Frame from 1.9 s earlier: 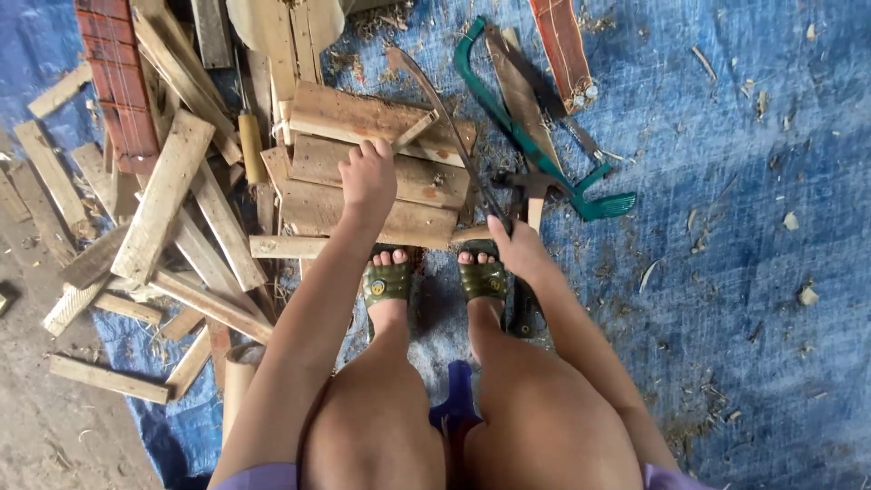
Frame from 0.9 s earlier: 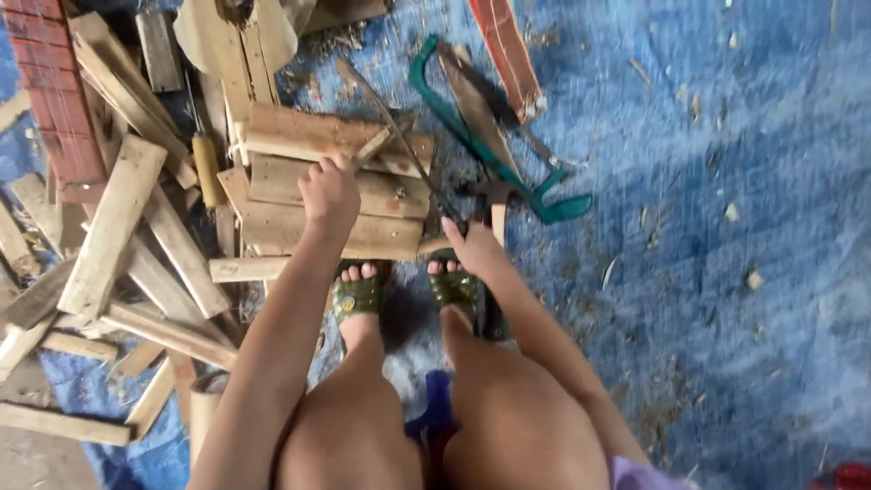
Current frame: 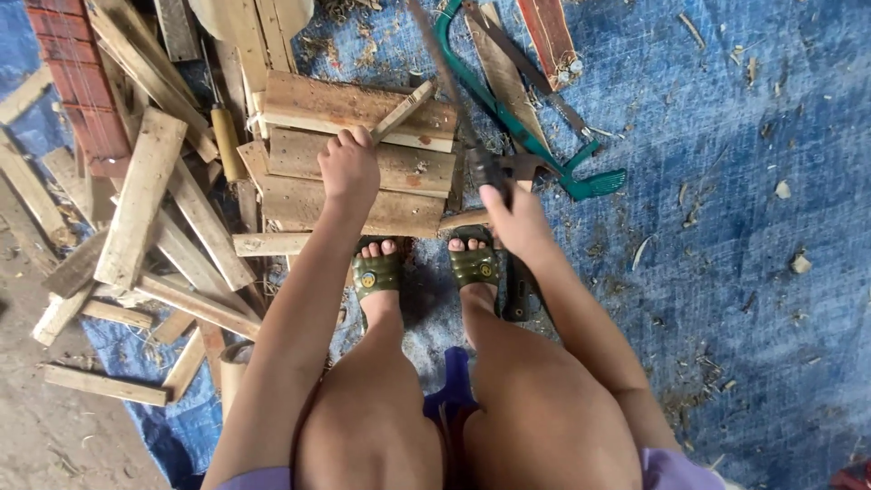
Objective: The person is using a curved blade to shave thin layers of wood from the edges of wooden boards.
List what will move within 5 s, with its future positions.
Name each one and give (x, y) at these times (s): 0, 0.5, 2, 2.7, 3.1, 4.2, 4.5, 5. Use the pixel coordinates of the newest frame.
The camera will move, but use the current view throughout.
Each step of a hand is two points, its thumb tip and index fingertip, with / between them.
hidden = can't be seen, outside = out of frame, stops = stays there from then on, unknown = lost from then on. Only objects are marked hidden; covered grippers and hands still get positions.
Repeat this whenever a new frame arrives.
curved billhook blade with dark handle: (465, 122) (453, 154) (452, 145) (468, 135) (448, 145) (453, 152) (454, 167) (495, 135)
left hand: (364, 151)/(359, 145) (364, 152)/(358, 143) (365, 154)/(361, 149) (367, 151)/(362, 146) (364, 154)/(364, 149) (367, 161)/(362, 124) (367, 159)/(362, 135) (363, 151)/(363, 139)
right hand: (481, 195)/(485, 202) (478, 209)/(496, 231) (474, 211)/(492, 217) (504, 206)/(493, 230) (472, 212)/(486, 228) (476, 203)/(480, 240) (479, 201)/(472, 242) (508, 205)/(500, 208)

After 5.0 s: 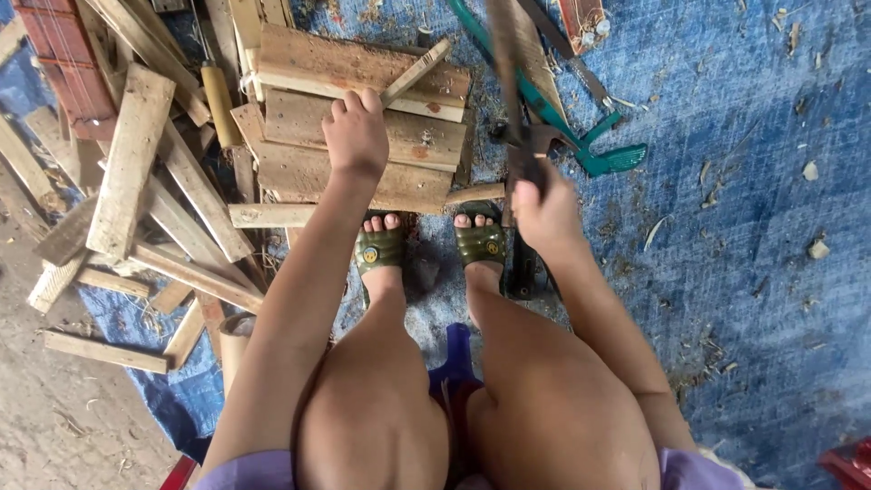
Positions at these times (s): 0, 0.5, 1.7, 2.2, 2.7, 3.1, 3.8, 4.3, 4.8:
curved billhook blade with dark handle: (513, 102) (460, 119) (467, 138) (497, 91) (460, 116) (503, 91) (465, 102) (459, 116) (493, 92)
right hand: (523, 181)/(514, 183) (486, 175)/(502, 191) (491, 178)/(481, 225) (503, 190)/(510, 187) (488, 177)/(502, 205) (505, 165)/(506, 185) (493, 166)/(493, 194) (480, 181)/(500, 198) (505, 168)/(512, 180)

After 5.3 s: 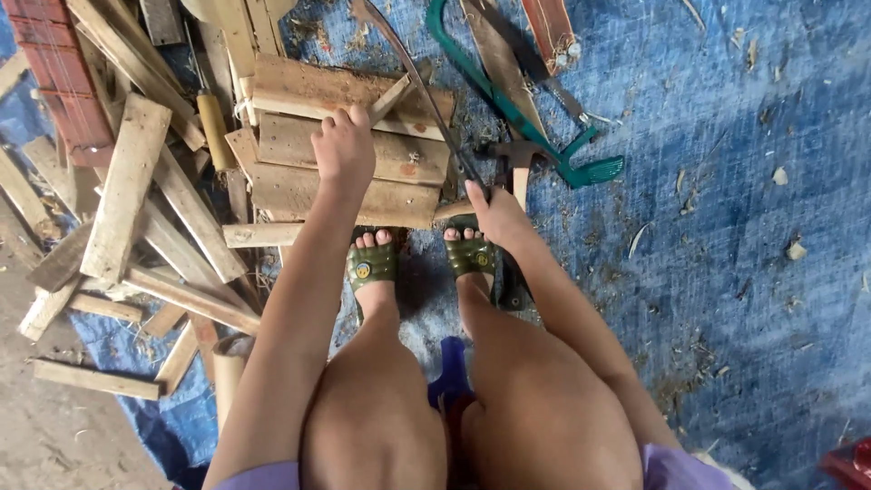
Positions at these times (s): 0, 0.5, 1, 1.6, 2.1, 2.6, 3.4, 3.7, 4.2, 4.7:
curved billhook blade with dark handle: (444, 129) (455, 113) (447, 132) (451, 141) (446, 128) (449, 132) (448, 140) (450, 134) (442, 129) (445, 123)

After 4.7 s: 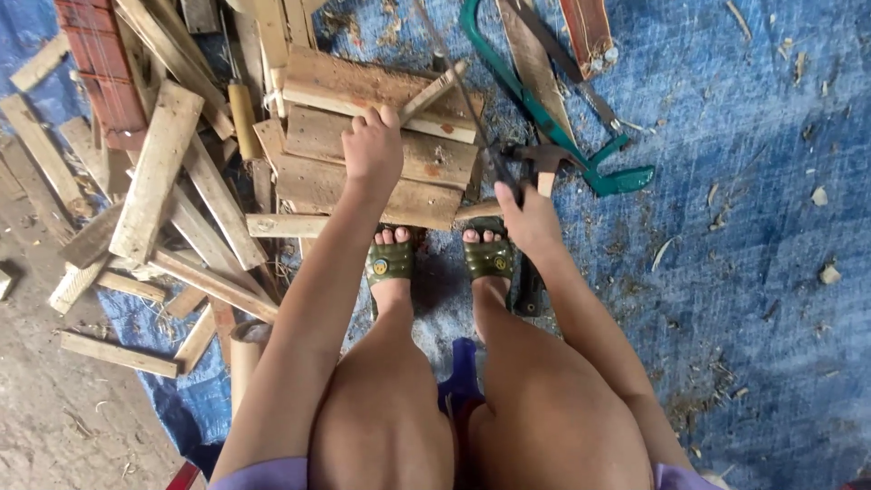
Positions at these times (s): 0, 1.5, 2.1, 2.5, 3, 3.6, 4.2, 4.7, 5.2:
curved billhook blade with dark handle: (475, 125) (470, 128) (492, 105) (465, 123) (488, 101) (467, 121) (533, 91) (470, 123) (487, 112)
right hand: (502, 184)/(509, 202) (498, 184)/(506, 207) (506, 172)/(509, 188) (488, 189)/(498, 207) (504, 165)/(515, 174) (489, 181)/(506, 198) (539, 154)/(531, 168) (498, 182)/(507, 196) (508, 167)/(506, 198)

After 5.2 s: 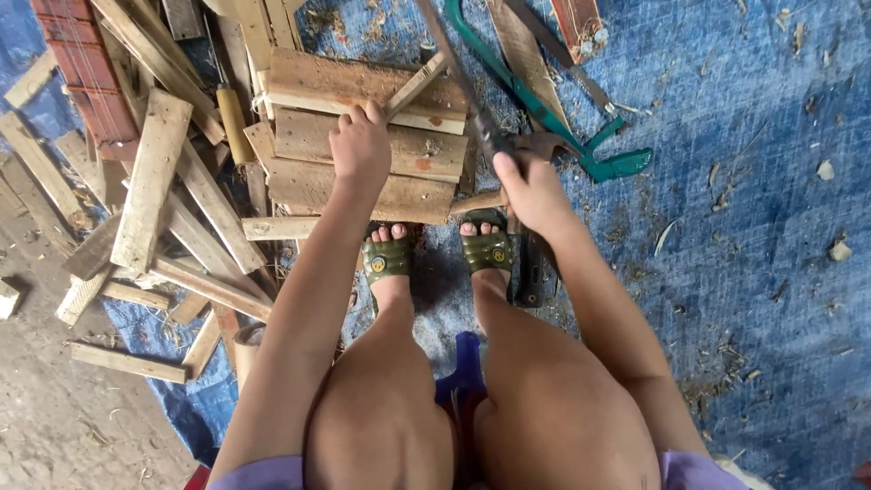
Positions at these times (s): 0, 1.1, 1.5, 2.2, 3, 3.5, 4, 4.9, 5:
curved billhook blade with dark handle: (472, 102) (472, 119) (463, 116) (464, 130) (465, 131) (487, 106) (464, 119) (457, 124) (458, 129)
right hand: (497, 156)/(497, 188) (497, 161)/(493, 203) (484, 168)/(492, 194) (488, 164)/(488, 213) (490, 169)/(490, 214) (506, 170)/(500, 193) (489, 177)/(511, 193) (486, 183)/(494, 195) (480, 186)/(491, 211)

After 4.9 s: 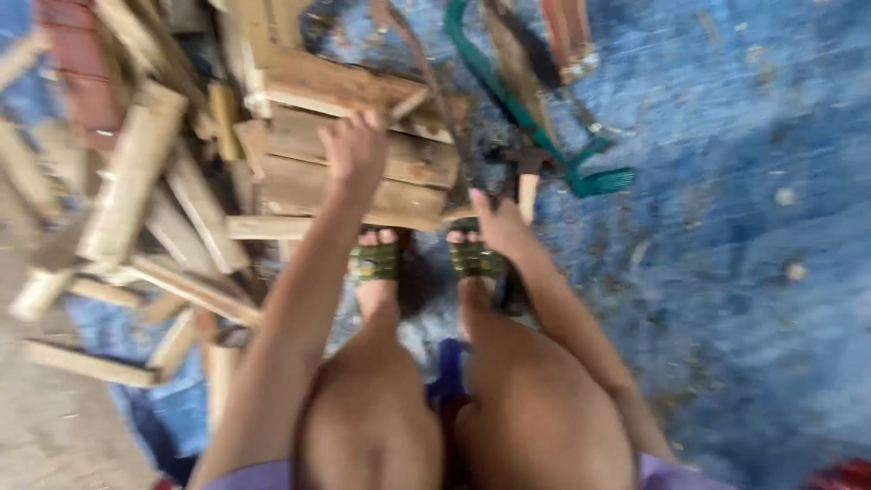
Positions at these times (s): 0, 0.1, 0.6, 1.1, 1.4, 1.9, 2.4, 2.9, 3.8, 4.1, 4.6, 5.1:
curved billhook blade with dark handle: (450, 132) (452, 137) (456, 137) (467, 146) (455, 135) (472, 122) (457, 147) (500, 111) (495, 105) (474, 127) (458, 150) (501, 106)
small narrow wooden board: (407, 105) (402, 105) (405, 103) (404, 88) (393, 93) (404, 87) (400, 98) (409, 91) (406, 89) (406, 89) (400, 99) (409, 92)
right hand: (478, 190)/(484, 202) (472, 193)/(480, 218) (477, 191)/(478, 223) (479, 189)/(489, 214) (480, 191)/(491, 218) (479, 189)/(509, 181) (482, 184)/(478, 233) (508, 181)/(502, 191) (505, 173)/(520, 162) (468, 193)/(503, 192) (476, 186)/(473, 232) (508, 173)/(506, 180)

